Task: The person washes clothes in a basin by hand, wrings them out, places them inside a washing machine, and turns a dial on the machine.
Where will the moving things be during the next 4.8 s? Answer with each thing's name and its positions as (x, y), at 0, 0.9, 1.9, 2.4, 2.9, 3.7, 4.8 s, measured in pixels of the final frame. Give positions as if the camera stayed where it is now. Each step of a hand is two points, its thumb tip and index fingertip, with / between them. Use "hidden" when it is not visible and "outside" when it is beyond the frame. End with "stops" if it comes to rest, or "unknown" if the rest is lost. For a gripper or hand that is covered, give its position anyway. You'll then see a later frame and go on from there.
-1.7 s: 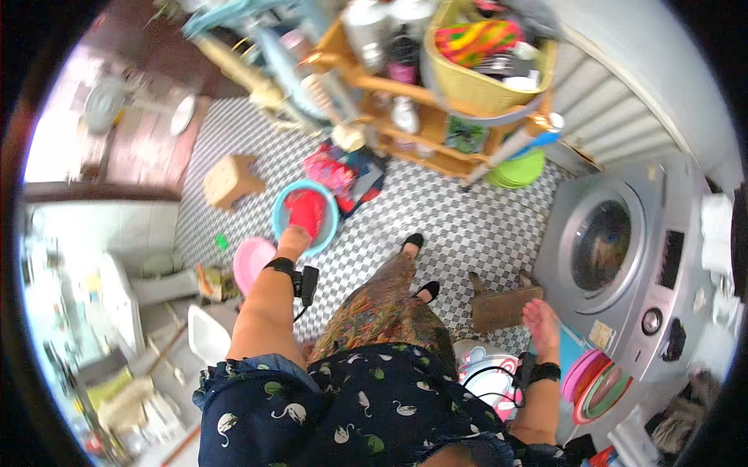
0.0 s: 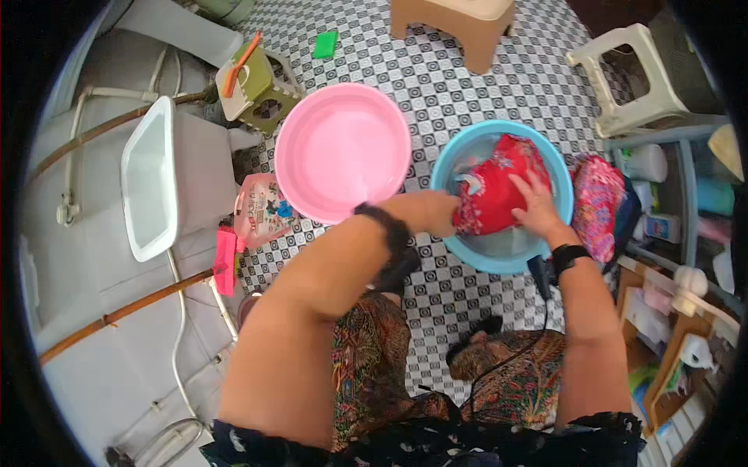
red cloth with leaf print: (500, 187) (513, 217) (499, 210) (497, 214) (496, 218) (491, 211) (486, 209)
left hand: (453, 236)/(459, 210) (485, 260)/(499, 223) (474, 216)/(488, 197) (481, 210)/(490, 199) (505, 200)/(507, 196) (459, 246)/(490, 210) (473, 214)/(480, 205)
right hand: (517, 216)/(514, 179) (530, 257)/(531, 235) (512, 223)/(504, 198) (509, 229)/(515, 191) (533, 212)/(519, 205) (489, 233)/(515, 206) (485, 209)/(495, 192)

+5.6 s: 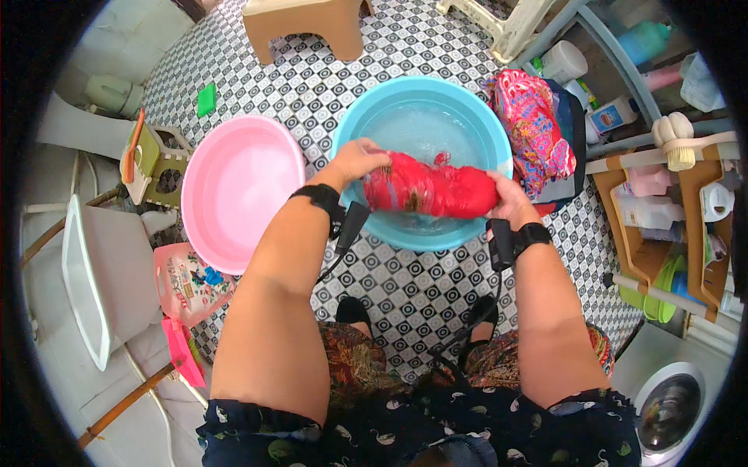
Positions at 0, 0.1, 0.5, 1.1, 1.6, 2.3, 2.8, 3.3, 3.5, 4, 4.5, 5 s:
red cloth with leaf print: (429, 188) (428, 184) (416, 177) (416, 191) (422, 186) (421, 196) (418, 202) (418, 194) (419, 191) (423, 187) (421, 173) (433, 161)
left hand: (393, 164)/(384, 159) (390, 156)/(373, 152) (405, 208)/(405, 160) (409, 222)/(411, 182) (406, 206)/(410, 171) (397, 212)/(398, 176) (407, 232)/(414, 193) (398, 207)/(408, 187) (404, 213)/(409, 177) (401, 218)/(394, 167) (389, 161)/(393, 162) (378, 146)/(409, 159)
right hand: (485, 170)/(472, 170) (481, 166)/(474, 167) (439, 196)/(451, 157) (429, 218)/(415, 183) (428, 197)/(422, 167) (451, 219)/(447, 175) (437, 231)/(425, 193) (432, 206)/(419, 188) (432, 199)/(420, 172) (447, 212)/(434, 156) (460, 164)/(451, 162) (476, 145)/(461, 137)

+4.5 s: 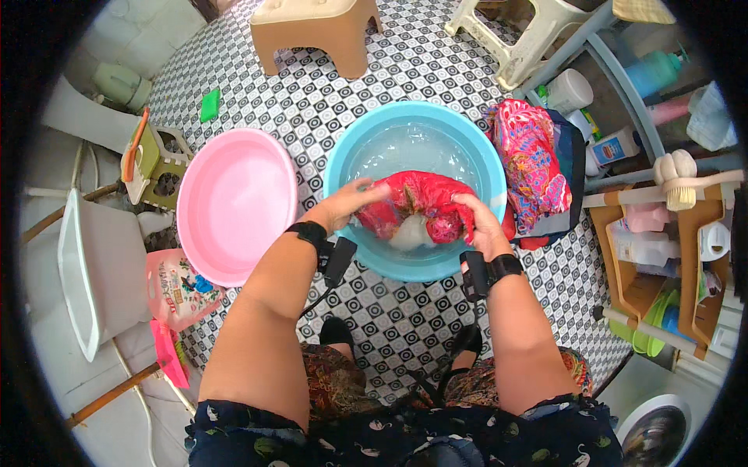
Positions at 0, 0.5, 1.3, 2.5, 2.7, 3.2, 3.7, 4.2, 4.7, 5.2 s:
red cloth with leaf print: (415, 201) (426, 192) (430, 195) (439, 186) (443, 192) (457, 186) (466, 169) (448, 175) (215, 207) (236, 218)
left hand: (384, 187)/(389, 187) (373, 172)/(404, 187) (418, 173)/(424, 164) (406, 143)/(428, 147) (413, 156)/(435, 156) (428, 159)/(413, 150) (470, 169)/(416, 136) (433, 161)/(410, 141) (185, 212)/(181, 200) (227, 245)/(209, 233)
right hand: (455, 196)/(446, 192) (470, 182)/(455, 171) (473, 180)/(449, 173) (472, 195)/(453, 183) (454, 202)/(448, 180) (451, 231)/(475, 186) (492, 170)/(468, 158) (467, 171)/(438, 168) (247, 181)/(252, 174) (498, 151)/(513, 128)

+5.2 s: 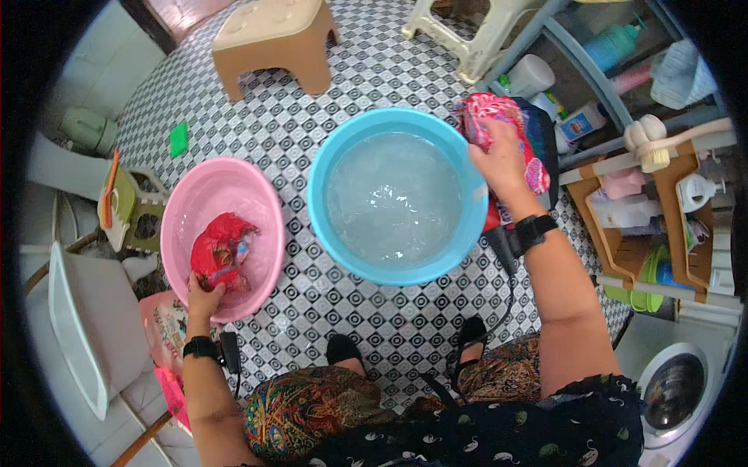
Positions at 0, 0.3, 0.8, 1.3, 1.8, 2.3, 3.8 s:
pink-red paisley cloth: (504, 138) (504, 144) (447, 149) (399, 204) (397, 210) (409, 207) (395, 225)
left hand: (218, 280)/(197, 270) (209, 264)/(194, 251) (343, 203)/(326, 165) (370, 252)/(381, 213) (371, 244)/(377, 229) (387, 201)/(387, 176) (371, 264)/(383, 224)
right hand: (472, 145)/(483, 121) (509, 188)/(527, 156) (500, 155)/(491, 122) (431, 251)/(410, 218) (416, 244)/(404, 227) (415, 217)/(416, 203) (425, 257)/(402, 226)

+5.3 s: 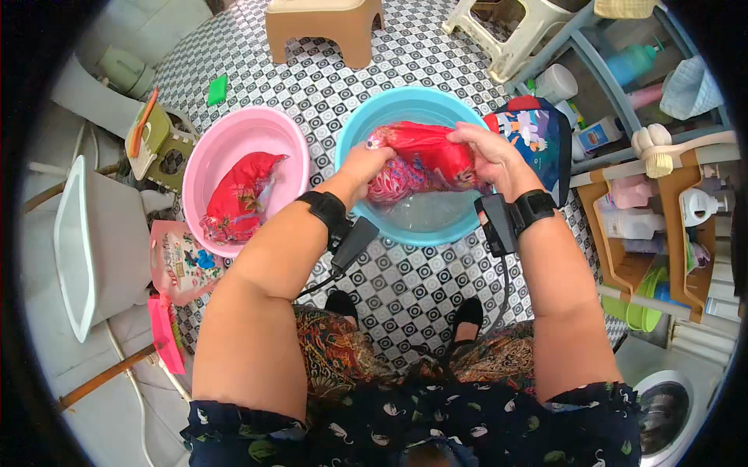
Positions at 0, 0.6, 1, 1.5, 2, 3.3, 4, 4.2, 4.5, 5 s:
pink-red paisley cloth: (421, 160) (411, 184) (407, 189) (417, 190) (415, 190) (418, 199) (415, 202) (416, 202) (416, 197) (423, 195)
left hand: (401, 157)/(400, 152) (406, 224)/(412, 186) (405, 231)/(403, 210) (406, 148)/(395, 135) (404, 174)/(401, 156) (406, 178)/(408, 170) (394, 232)/(411, 196) (394, 212)/(408, 196) (399, 193)/(404, 193) (400, 199)/(411, 169)
right hand: (447, 138)/(446, 128) (432, 230)/(419, 198) (435, 230)/(424, 222) (434, 223)/(433, 209) (446, 179)/(433, 155) (434, 174)/(427, 167) (443, 223)/(423, 197) (440, 206)/(423, 197) (436, 191)/(428, 188) (454, 203)/(435, 177)

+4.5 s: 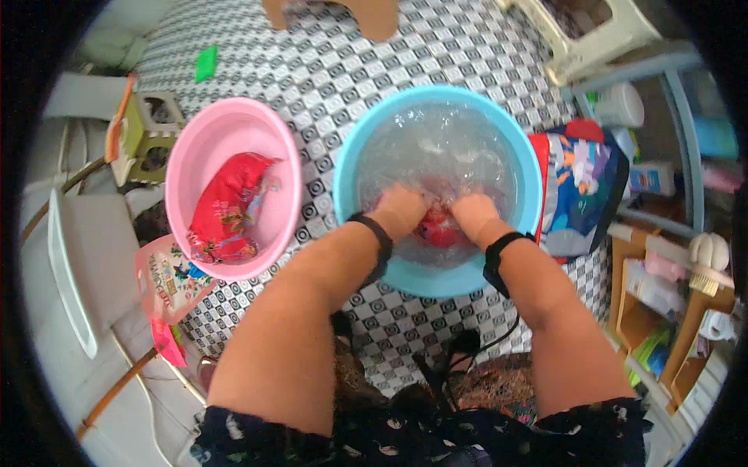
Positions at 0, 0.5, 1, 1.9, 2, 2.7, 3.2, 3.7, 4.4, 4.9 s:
pink-red paisley cloth: (436, 217) (444, 226) (447, 227) (448, 224) (449, 224) (439, 252) (444, 198) (439, 207) (455, 226) (447, 232)
left hand: (417, 212)/(422, 209) (416, 228)/(435, 192) (419, 258)/(439, 224) (429, 216)/(431, 211) (431, 215)/(440, 206) (413, 241)/(439, 206) (361, 158)/(379, 148) (415, 182)/(404, 156) (426, 275)/(456, 270) (427, 272)/(452, 271)
right hand: (460, 215)/(452, 206) (478, 241)/(463, 207) (475, 259)/(454, 236) (467, 220)/(449, 205) (469, 223)/(460, 200) (500, 232)/(450, 205) (514, 209)/(491, 186) (511, 205)/(492, 182) (475, 191)/(472, 170) (457, 209)/(474, 184)

